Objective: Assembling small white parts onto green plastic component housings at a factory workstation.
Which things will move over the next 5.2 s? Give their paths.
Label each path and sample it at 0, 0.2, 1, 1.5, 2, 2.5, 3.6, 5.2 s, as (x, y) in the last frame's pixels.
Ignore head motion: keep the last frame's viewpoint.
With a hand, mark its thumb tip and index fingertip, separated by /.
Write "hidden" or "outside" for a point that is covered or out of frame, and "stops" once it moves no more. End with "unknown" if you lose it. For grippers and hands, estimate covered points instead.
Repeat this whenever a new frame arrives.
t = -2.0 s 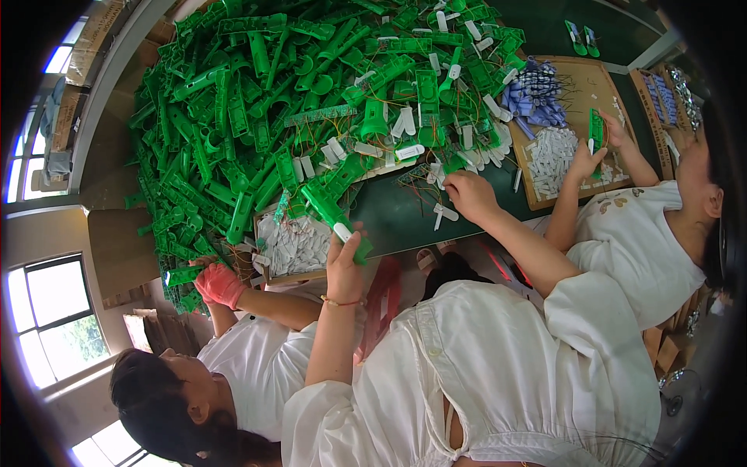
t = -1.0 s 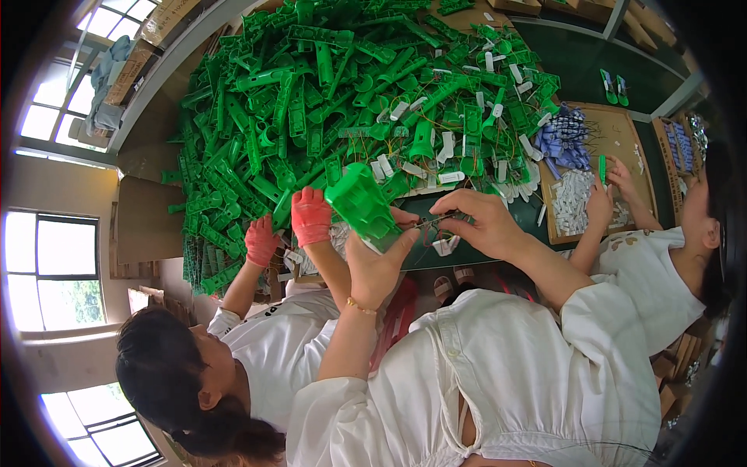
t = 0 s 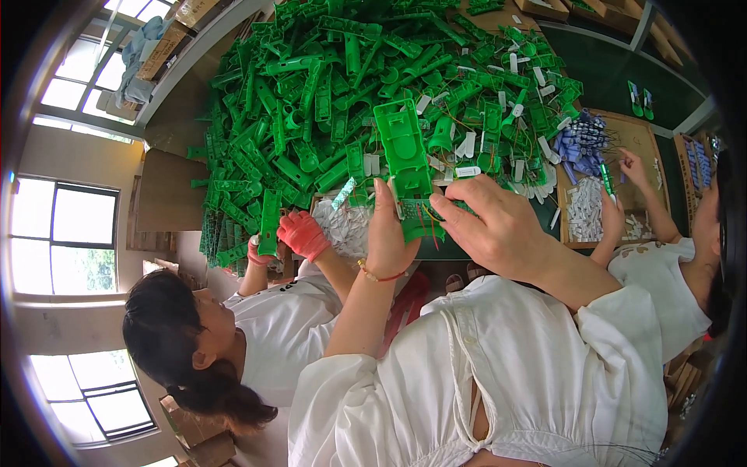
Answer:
green plastic housing with white side cover: (407, 167) (419, 168) (418, 189) (387, 162) (409, 131) (407, 123) (408, 146) (392, 193)
small circuit board with wires: (418, 211) (419, 208) (415, 200) (396, 187) (417, 182) (415, 179) hidden hidden
left hand: (368, 180)/(418, 166) (364, 180)/(422, 162) (416, 200)/(418, 197) (397, 186)/(404, 179) (417, 195)/(417, 165) (418, 191)/(416, 163) (417, 208)/(410, 177) (406, 224)/(402, 181)
right hand: (456, 216)/(443, 196) (457, 219)/(446, 197) (436, 214)/(436, 206) (433, 199)/(430, 178) (433, 202)/(426, 180) (428, 197)/(426, 166) (430, 207)/(420, 177) (409, 216)/(403, 186)

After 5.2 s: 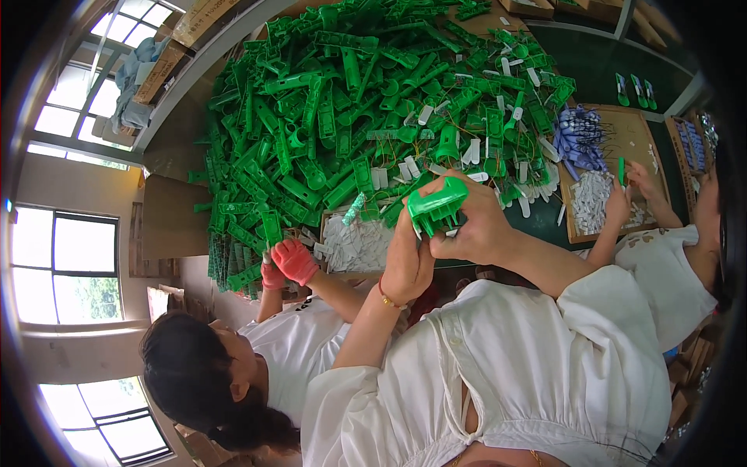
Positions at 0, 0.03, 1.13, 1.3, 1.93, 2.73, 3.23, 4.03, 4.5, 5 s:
green plastic housing with white side cover: (437, 208) (435, 207) (452, 146) (452, 141) (502, 67) (502, 67) hidden hidden hidden hidden
green plastic housing: (341, 191) (341, 191) (341, 191) (341, 191) (341, 191) (347, 157) (396, 168) (434, 196) (407, 233) (442, 257)
left hand: (430, 235)/(425, 193) (430, 235)/(424, 194) (465, 195)/(439, 157) (460, 187)/(439, 158) (429, 175)/(432, 172) (342, 172)/(339, 172) (382, 183)/(404, 170) (412, 210)/(450, 201) (382, 243)/(423, 230) (433, 278)/(440, 270)
right hand: (435, 227)/(429, 198) (434, 227)/(430, 199) (459, 170)/(441, 169) (459, 169)/(444, 173) (506, 111)/(505, 105) (447, 196)/(446, 197) (412, 123)/(391, 124) (423, 171)/(424, 169) (407, 249)/(404, 247) (388, 240)/(388, 238)

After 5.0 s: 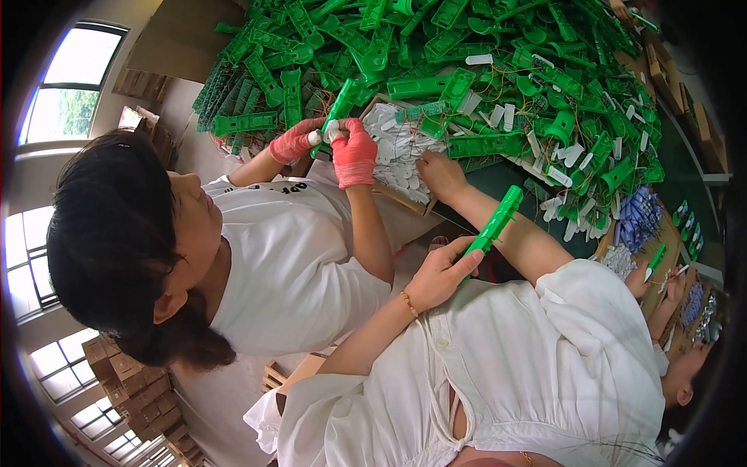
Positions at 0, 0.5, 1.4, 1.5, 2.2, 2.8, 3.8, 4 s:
green plastic housing: (491, 230) (410, 177) (546, 149) (548, 148) (567, 184) (567, 184) (569, 233) (561, 227)
small white plastic cover: hidden (455, 158) (564, 221) (569, 224) (574, 227) (559, 230) hidden hidden
left hand: (480, 251)/(483, 242) (428, 196)/(431, 190) (560, 221)/(557, 177) (564, 221)/(561, 178) (580, 265)/(572, 198) (568, 263)/(562, 181) (538, 209)/(566, 252) (529, 205)/(558, 246)
right hand: (425, 168)/(426, 166) (466, 157)/(461, 155) (563, 231)/(563, 214) (569, 231)/(570, 210) (586, 228)/(586, 217) (577, 232)/(576, 224) (531, 194)/(534, 190) (526, 193)/(529, 188)

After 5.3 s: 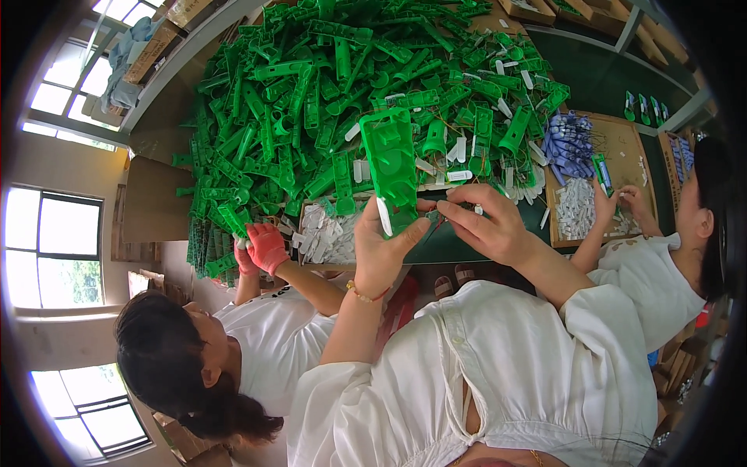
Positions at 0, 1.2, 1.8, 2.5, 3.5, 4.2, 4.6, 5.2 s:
green plastic housing: (392, 169) (358, 178) (373, 182) (390, 174) (403, 168) (394, 176) (419, 168) (441, 171)
small white plastic cover: (384, 216) (362, 225) (358, 203) (381, 204) (390, 195) (383, 192) (400, 203) (414, 217)
small circuit board with wires: (434, 205) (411, 209) (407, 215) (403, 214) (410, 198) (398, 196) (417, 202) hidden
left hand: (428, 218)/(411, 193) (405, 216)/(385, 198) (350, 202)/(381, 186) (365, 199)/(389, 172) (405, 201)/(400, 173) (396, 199)/(393, 177) (412, 209)/(404, 175) (421, 228)/(412, 187)
right hand: (457, 215)/(444, 201) (438, 219)/(426, 199) (434, 222)/(420, 200) (439, 227)/(425, 208) (434, 212)/(428, 193) (426, 193)/(422, 179) (429, 211)/(420, 195) (435, 217)/(426, 205)

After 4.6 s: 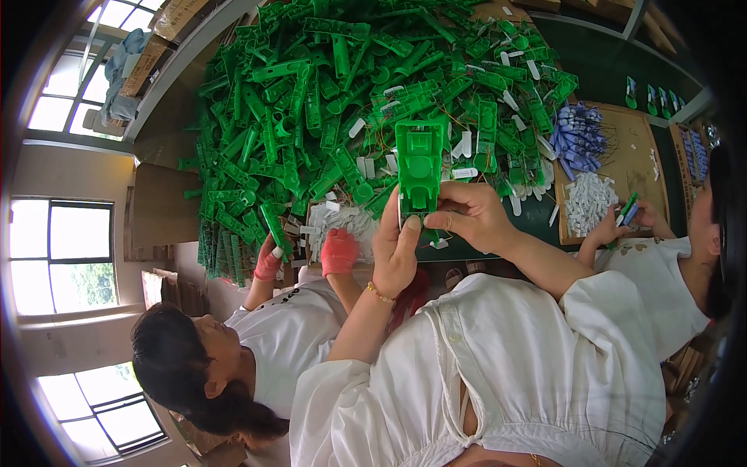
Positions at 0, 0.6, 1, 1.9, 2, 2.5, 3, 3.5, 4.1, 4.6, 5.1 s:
green plastic housing: (419, 173) (441, 177) (449, 190) (425, 221) (425, 225) (411, 210) (468, 140) (510, 88) hidden hidden hidden
small white plastic cover: (400, 210) (414, 225) (422, 234) (402, 259) (400, 264) (395, 253) (452, 148) hidden hidden hidden hidden
green plastic housing: (351, 173) (351, 173) (351, 173) (351, 173) (351, 173) (351, 173) (351, 173) (346, 167) (295, 224) (323, 212) (386, 203)
small white plastic cover: hidden hidden hidden hidden hidden hidden hidden hidden hidden (372, 209) (405, 233)
left hand: (413, 215)/(404, 179) (422, 235)/(412, 193) (428, 245)/(419, 204) (425, 258)/(407, 224) (422, 258)/(405, 227) (416, 250)/(402, 219) (407, 201)/(386, 185) (363, 178)/(337, 178) (319, 214)/(304, 210) (365, 218)/(345, 198) (434, 244)/(389, 193)
right hand: (429, 219)/(421, 201) (434, 227)/(426, 213) (437, 243)/(429, 221) (441, 268)/(421, 232) (439, 270)/(421, 234) (432, 257)/(419, 222) (469, 155)/(464, 149) (430, 202)/(426, 201) (364, 229)/(367, 228) (375, 206)/(374, 206) (405, 233)/(415, 232)

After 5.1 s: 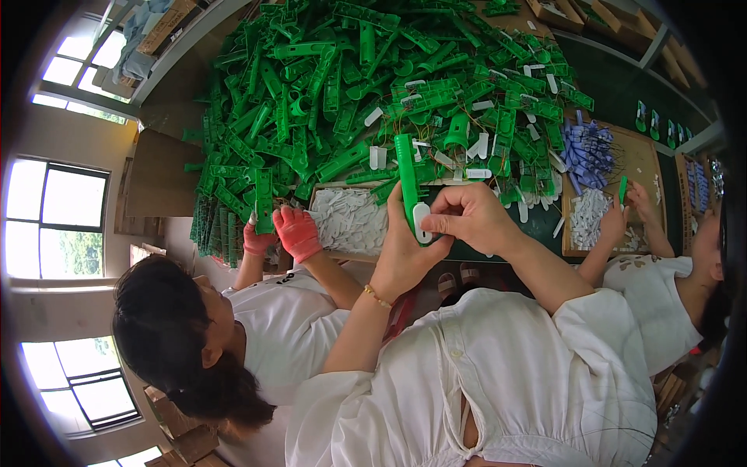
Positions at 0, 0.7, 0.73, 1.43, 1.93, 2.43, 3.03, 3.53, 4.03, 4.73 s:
green plastic housing: (410, 187) (422, 193) (419, 194) (376, 195) (406, 175) (470, 170) (468, 173) (441, 170) (433, 154) (460, 167)
small white plastic cover: (423, 222) (402, 218) (401, 218) (379, 215) (419, 219) hidden hidden hidden hidden (440, 180)
small circuit board with wires: hidden hidden hidden (443, 212) (460, 205) (498, 179) (521, 158) (535, 162) (520, 168) (453, 197)
left hand: (451, 236)/(409, 181) (405, 221)/(385, 191) (404, 222)/(382, 192) (406, 223)/(403, 177) (457, 204)/(419, 165) (435, 193)/(413, 150) (463, 204)/(404, 159) (457, 191)/(376, 189) (456, 181)/(373, 163) (422, 176)/(456, 156)
right hand: (424, 220)/(433, 221) (455, 211)/(452, 199) (456, 212)/(453, 202) (455, 218)/(456, 202) (467, 215)/(471, 196) (505, 187)/(498, 165) (517, 155)/(521, 153) (528, 164)/(538, 161) (511, 179)/(524, 155) (470, 213)/(467, 183)

